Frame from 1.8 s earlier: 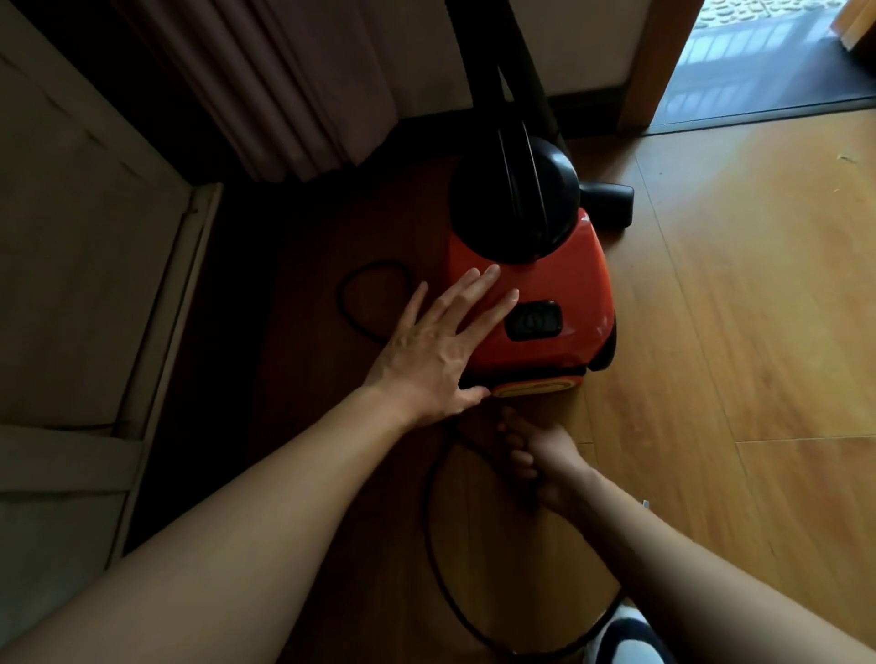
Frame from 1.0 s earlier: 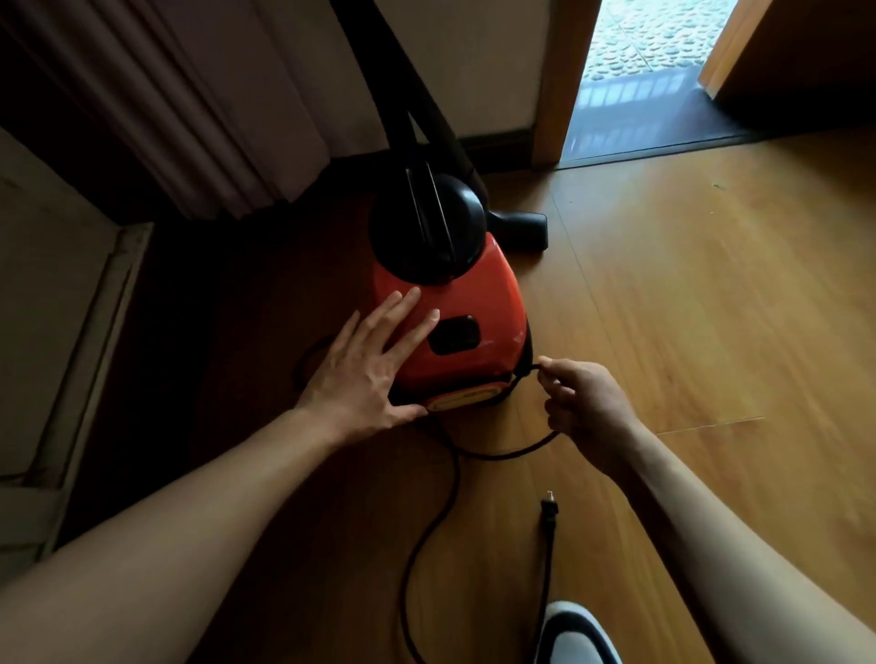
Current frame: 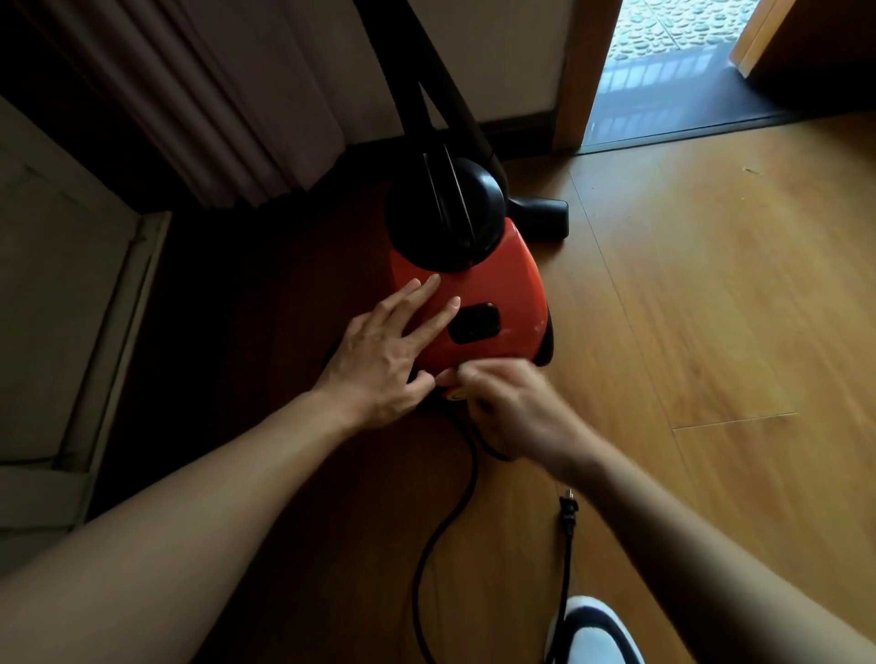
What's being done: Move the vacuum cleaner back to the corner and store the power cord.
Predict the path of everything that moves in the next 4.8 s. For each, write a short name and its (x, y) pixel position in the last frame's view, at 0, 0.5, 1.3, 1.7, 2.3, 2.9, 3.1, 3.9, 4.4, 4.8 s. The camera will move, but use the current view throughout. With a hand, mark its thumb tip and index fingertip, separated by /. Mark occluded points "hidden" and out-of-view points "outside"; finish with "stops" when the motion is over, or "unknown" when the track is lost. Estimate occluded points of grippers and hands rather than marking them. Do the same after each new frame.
black power cord with plug: (474, 472) (444, 510) (477, 446) (506, 466) (497, 458) (450, 509) (472, 508) (559, 468) (405, 499) (432, 497)
left hand: (431, 372)/(454, 295) (430, 394)/(450, 300) (419, 384)/(450, 298) (422, 385)/(451, 297) (425, 384)/(450, 296) (445, 375)/(451, 295) (432, 381)/(449, 299) (440, 386)/(451, 296) (426, 373)/(451, 296) (443, 393)/(452, 298)
right hand: (470, 365)/(452, 393) (427, 403)/(418, 436) (541, 390)/(547, 400) (558, 367)/(551, 381) (570, 351)/(571, 365) (413, 400)/(403, 433) (446, 407)/(447, 435) (536, 353)/(544, 374) (419, 402)/(402, 422) (445, 411)/(453, 439)

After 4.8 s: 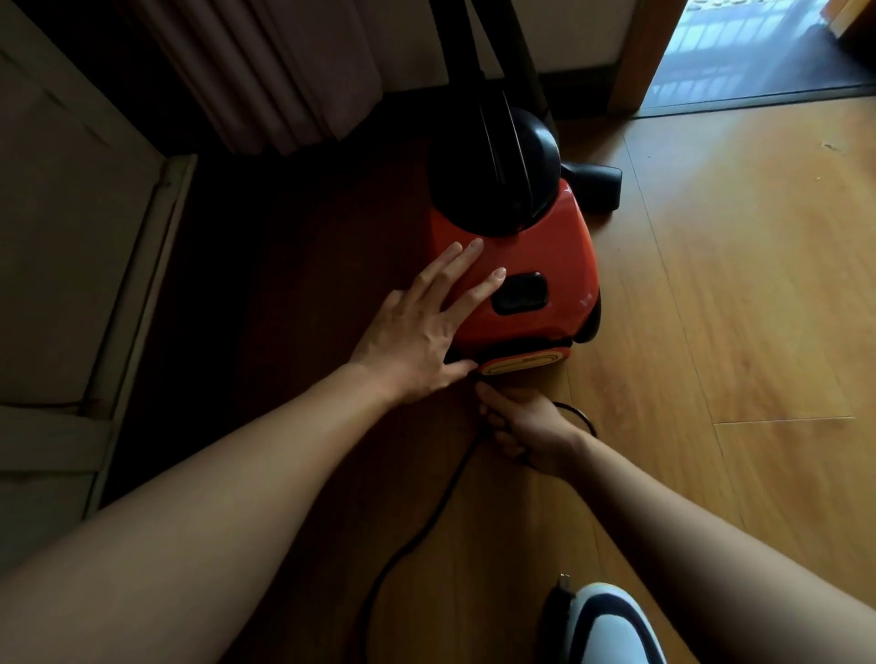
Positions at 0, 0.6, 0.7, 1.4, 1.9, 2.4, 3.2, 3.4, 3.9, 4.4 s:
black power cord with plug: (458, 472) (492, 457) (481, 446) (477, 393) (508, 401) (473, 406) (461, 434) (470, 427) (504, 396) (498, 475)
left hand: (478, 367)/(498, 267) (482, 382)/(491, 266) (488, 382)/(491, 266) (487, 377)/(494, 271) (485, 377)/(494, 270) (493, 370)/(500, 270) (470, 371)/(495, 271) (472, 366)/(493, 269) stops
right hand: (476, 386)/(483, 415) (543, 373)/(546, 381) (559, 362)/(557, 374) (602, 406)/(584, 384) (637, 345)/(617, 359) (550, 335)/(514, 353) (443, 386)/(442, 418) (458, 398)/(457, 418) (522, 401)/(532, 415) (513, 377)/(539, 378)

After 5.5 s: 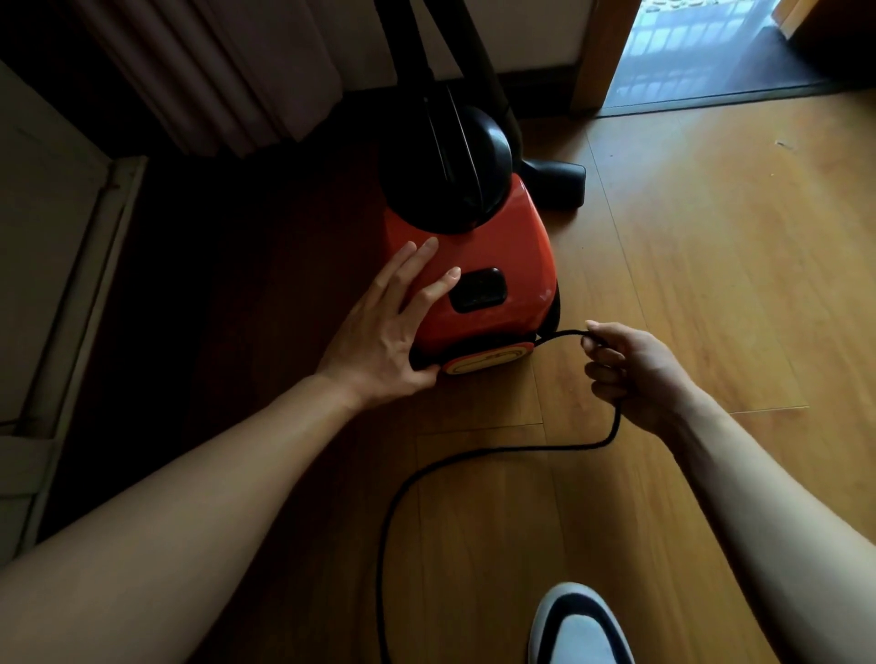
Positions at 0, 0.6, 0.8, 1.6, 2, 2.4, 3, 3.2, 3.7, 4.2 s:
black power cord with plug: (506, 449) (458, 461) (424, 478) (407, 529) (456, 522) (577, 454) (562, 453) (542, 452) (448, 424) (445, 392)
left hand: (445, 371)/(451, 269) (430, 345)/(447, 266) (439, 331)/(450, 266) (435, 362)/(455, 243) (444, 362)/(454, 247) (442, 362)/(452, 248) (449, 336)/(456, 247) (453, 328)/(458, 248) (428, 338)/(443, 249) (419, 359)/(436, 253)
right hand: (585, 327)/(587, 349) (500, 337)/(480, 358) (479, 350)/(446, 358) (416, 384)/(402, 412) (443, 381)/(468, 397) (540, 349)/(564, 375) (547, 313)/(520, 342) (508, 319)/(487, 351) (391, 376)/(391, 361) (414, 381)/(425, 419)

